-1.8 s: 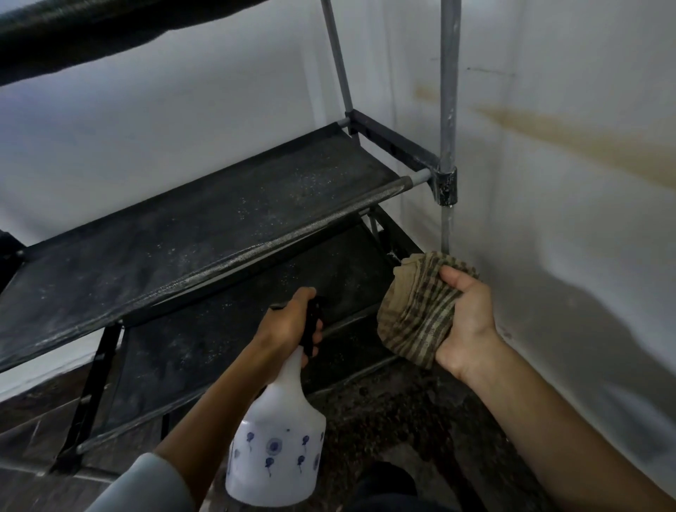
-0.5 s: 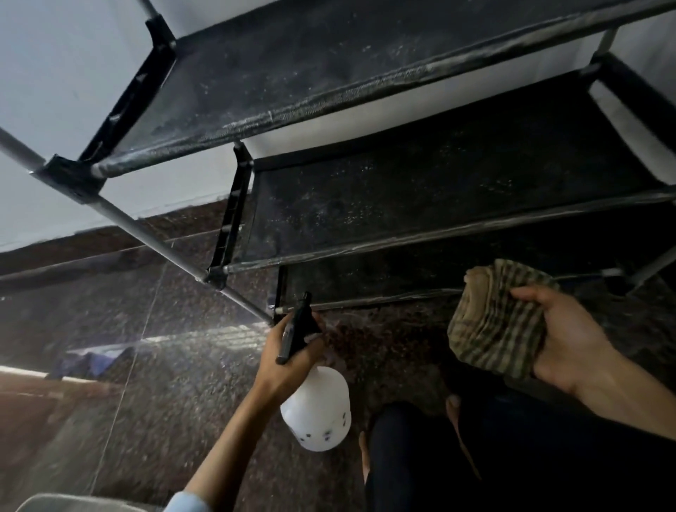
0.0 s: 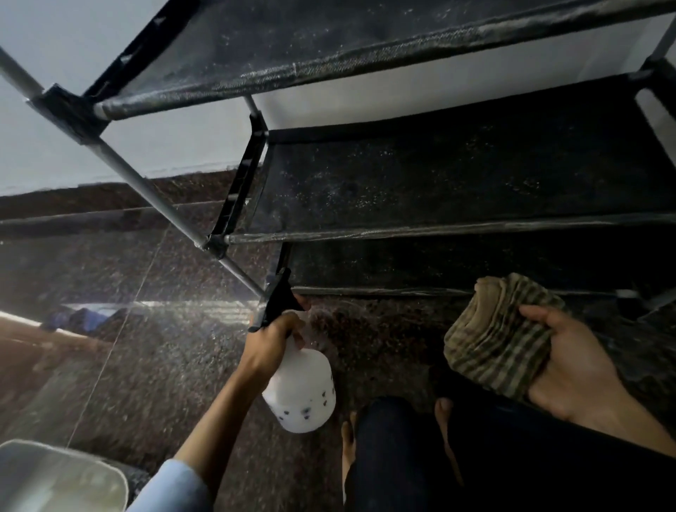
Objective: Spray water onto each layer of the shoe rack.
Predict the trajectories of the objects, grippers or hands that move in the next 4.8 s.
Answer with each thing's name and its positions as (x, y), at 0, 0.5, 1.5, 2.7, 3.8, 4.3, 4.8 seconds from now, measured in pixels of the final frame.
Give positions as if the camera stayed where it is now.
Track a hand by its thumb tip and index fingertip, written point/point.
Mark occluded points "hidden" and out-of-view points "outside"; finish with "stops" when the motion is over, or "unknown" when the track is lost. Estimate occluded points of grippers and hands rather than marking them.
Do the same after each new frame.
white spray bottle with black nozzle: (297, 372) (272, 398) (325, 391) (412, 362) (463, 363) (413, 356) (367, 355)
checkered beige cloth: (499, 336) (505, 337) (570, 338) (637, 344) (661, 344) (624, 341) (595, 301)
left hand: (292, 325)/(302, 332) (287, 327)/(295, 334) (347, 315)/(353, 325) (456, 297)/(447, 299) (518, 306)/(526, 312) (464, 296)/(464, 299) (406, 282)/(416, 280)
right hand: (522, 308)/(484, 286) (520, 306)/(490, 294) (606, 310)/(573, 286) (670, 324)/(653, 296) outside/(675, 298) (661, 317)/(633, 290) (648, 260)/(598, 235)

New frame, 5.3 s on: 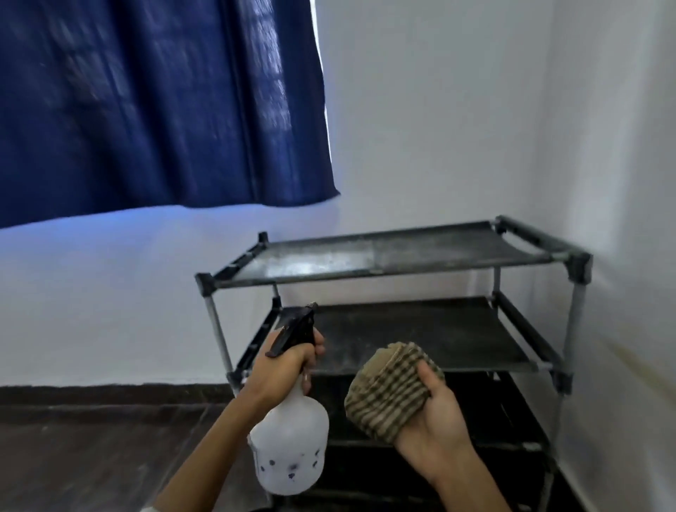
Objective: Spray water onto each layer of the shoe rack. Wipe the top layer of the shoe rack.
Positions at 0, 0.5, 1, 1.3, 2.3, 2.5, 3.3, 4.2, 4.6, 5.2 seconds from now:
white spray bottle with black nozzle: (290, 420) (218, 368) (202, 326) (220, 337) (235, 340) (235, 339) (241, 338) (248, 342) (245, 343) (272, 345)
checkered beige cloth: (388, 391) (311, 299) (292, 215) (247, 268) (270, 259) (257, 272) (276, 264) (274, 271) (297, 249) (316, 267)
left hand: (305, 360)/(319, 350) (219, 272)/(228, 284) (188, 241)/(201, 256) (204, 258)/(216, 274) (216, 267)/(212, 266) (217, 268)/(213, 266) (229, 276)/(212, 269) (232, 274)/(213, 269) (231, 273)/(212, 268) (266, 268)/(213, 258)
right hand: (418, 362)/(382, 352) (318, 277)/(296, 277) (280, 200)/(273, 200) (233, 273)/(235, 279) (268, 259)/(273, 253) (245, 268)/(248, 269) (262, 262)/(262, 264) (257, 270)/(266, 276) (295, 248)/(296, 242) (305, 266)/(303, 258)

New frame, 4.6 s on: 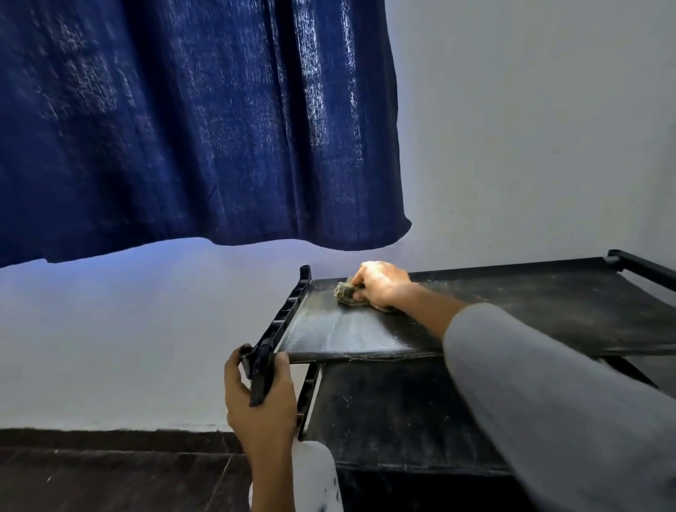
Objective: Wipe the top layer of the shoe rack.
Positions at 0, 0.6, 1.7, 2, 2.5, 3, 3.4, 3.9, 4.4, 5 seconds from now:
white spray bottle with black nozzle: (308, 459) (357, 481) (379, 455) (381, 450) (382, 457) (376, 455) (377, 469) (409, 460) (408, 455) (401, 456)
checkered beige cloth: (352, 296) (383, 327) (381, 287) (322, 296) (467, 284) (406, 289) (460, 306) (518, 317) (428, 327) (459, 327)
left hand: (282, 349)/(256, 342) (336, 350)/(262, 336) (357, 347)/(353, 355) (358, 348)/(352, 355) (357, 348)/(353, 354) (358, 347)/(351, 352) (360, 347)/(349, 346) (408, 339)/(410, 339) (404, 336)/(410, 339) (404, 346)/(403, 341)
right hand: (350, 295)/(349, 286) (372, 328)/(365, 313) (380, 284)/(376, 273) (328, 294)/(320, 282) (474, 286)/(462, 274) (414, 294)/(400, 280) (463, 302)/(446, 293) (510, 315)/(491, 311) (411, 333)/(393, 323) (450, 324)/(434, 307)

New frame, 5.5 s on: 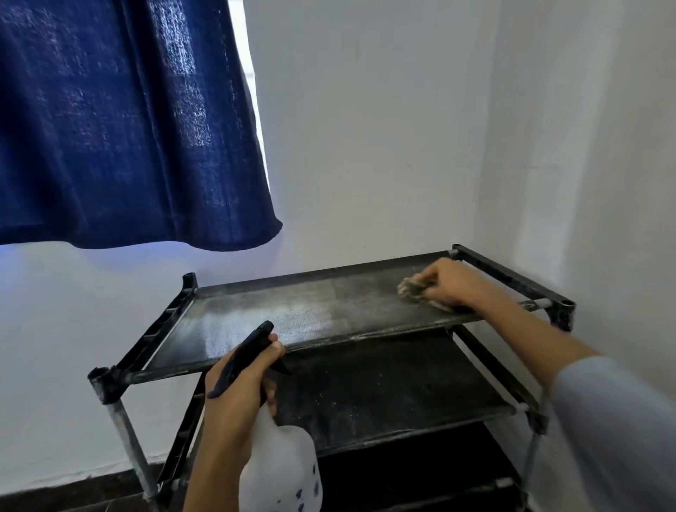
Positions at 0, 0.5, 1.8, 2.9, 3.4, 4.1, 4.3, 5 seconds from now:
white spray bottle with black nozzle: (275, 449) (269, 448) (340, 414) (340, 417) (353, 423) (349, 415) stops
checkered beige cloth: (419, 290) (316, 313) (366, 276) (430, 267) (466, 289) (416, 265) (388, 284) (369, 284)
left hand: (280, 345)/(279, 336) (266, 344)/(263, 331) (339, 324)/(336, 312) (346, 324)/(341, 317) (352, 319)/(348, 320) (351, 322)/(349, 319) (348, 320)/(343, 319) (349, 318)/(342, 316)
right hand: (417, 297)/(410, 285) (319, 318)/(318, 301) (371, 269)/(369, 261) (441, 269)/(424, 258) (472, 286)/(455, 295) (417, 262)/(421, 261) (384, 275)/(377, 280) (380, 282)/(369, 279)

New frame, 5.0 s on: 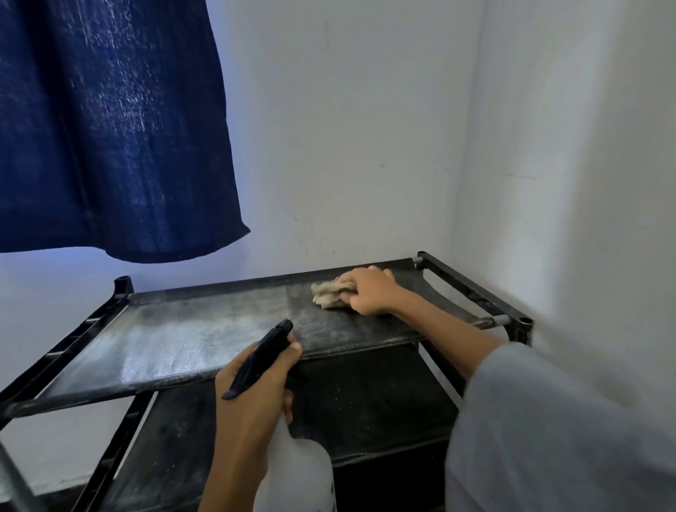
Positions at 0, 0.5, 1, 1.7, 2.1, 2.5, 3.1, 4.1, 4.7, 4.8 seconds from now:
white spray bottle with black nozzle: (289, 457) (292, 462) (295, 469) (292, 465) (297, 468) (289, 472) (284, 482) (218, 506) (318, 454) (327, 440)
checkered beige cloth: (334, 295) (360, 280) (343, 327) (393, 251) (413, 308) (288, 319) (432, 296) (467, 251) (460, 257) (458, 260)
left hand: (297, 339)/(291, 336) (301, 343)/(298, 339) (304, 342)/(301, 342) (304, 343)/(298, 338) (308, 340)/(302, 337) (300, 343)/(293, 339) (304, 345)/(304, 346) (282, 357)/(287, 383) (376, 332)/(379, 354) (379, 325)/(384, 341)
right hand: (345, 294)/(335, 289) (359, 277)/(356, 278) (372, 313)/(343, 333) (415, 258)/(396, 250) (441, 302)/(423, 312) (321, 317)/(305, 325) (463, 288)/(441, 299) (480, 246)/(460, 245) (470, 248)/(453, 249) (468, 252)/(450, 253)

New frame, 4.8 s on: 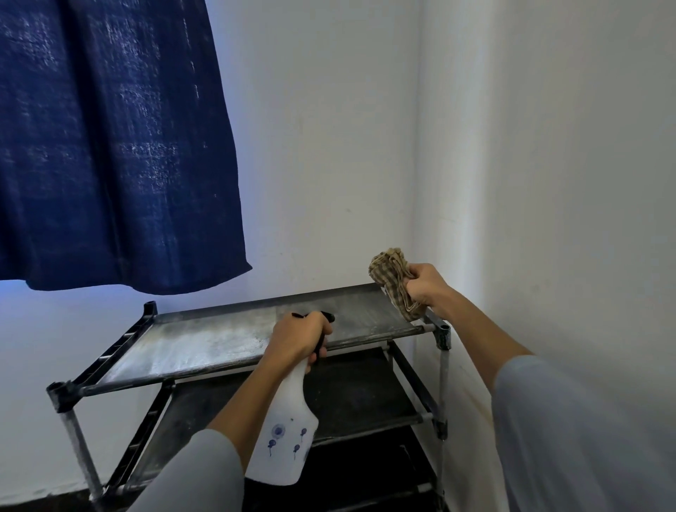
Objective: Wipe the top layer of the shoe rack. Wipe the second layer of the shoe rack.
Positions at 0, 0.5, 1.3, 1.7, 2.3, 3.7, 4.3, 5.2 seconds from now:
white spray bottle with black nozzle: (286, 408) (237, 437) (222, 438) (214, 436) (219, 437) (200, 452) outside outside
checkered beige cloth: (396, 283) (358, 287) (378, 311) (240, 341) (372, 286) (283, 339) (208, 439) (185, 459)
left hand: (326, 330)/(329, 340) (244, 353)/(253, 360) (237, 352)/(236, 357) (229, 350)/(230, 353) (235, 352)/(234, 355) (214, 352)/(211, 358) (78, 440)/(81, 460) (143, 463)/(132, 483)
right hand: (403, 277)/(391, 278) (361, 286)/(360, 285) (385, 303)/(395, 307) (252, 336)/(256, 329) (388, 286)/(382, 280) (287, 336)/(278, 336) (210, 422)/(207, 415) (202, 431)/(176, 449)

